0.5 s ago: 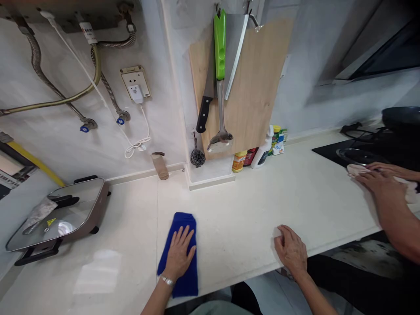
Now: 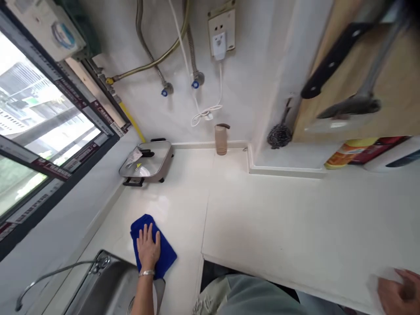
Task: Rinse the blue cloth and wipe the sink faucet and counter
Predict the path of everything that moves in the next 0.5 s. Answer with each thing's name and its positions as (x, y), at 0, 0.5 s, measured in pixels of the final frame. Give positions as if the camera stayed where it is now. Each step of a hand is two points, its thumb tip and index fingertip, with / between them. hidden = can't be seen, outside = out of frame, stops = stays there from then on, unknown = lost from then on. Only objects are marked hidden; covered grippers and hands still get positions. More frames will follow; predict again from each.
blue cloth: (152, 246) (153, 233)
left hand: (157, 231)/(151, 223) (160, 218)/(150, 215)

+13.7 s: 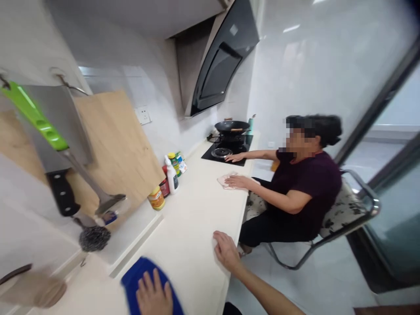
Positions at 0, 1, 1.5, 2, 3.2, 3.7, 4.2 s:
blue cloth: (151, 289) (181, 216) (184, 227) (160, 291) outside outside outside
left hand: (161, 281)/(153, 271) (190, 210)/(183, 202) (190, 220)/(186, 211) (172, 298)/(172, 277) outside outside outside

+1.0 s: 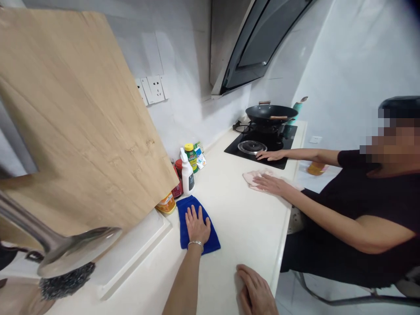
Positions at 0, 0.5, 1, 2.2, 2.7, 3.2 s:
blue cloth: (196, 225) (198, 242) outside outside outside outside
left hand: (208, 219)/(200, 206) (208, 235)/(203, 221) outside outside outside outside

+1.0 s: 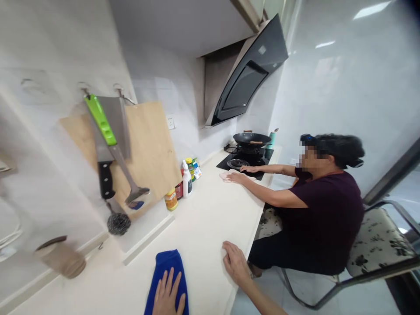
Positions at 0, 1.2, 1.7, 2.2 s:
blue cloth: (168, 284) outside outside outside
left hand: (178, 294)/(180, 273) outside outside (86, 312)/(72, 306)

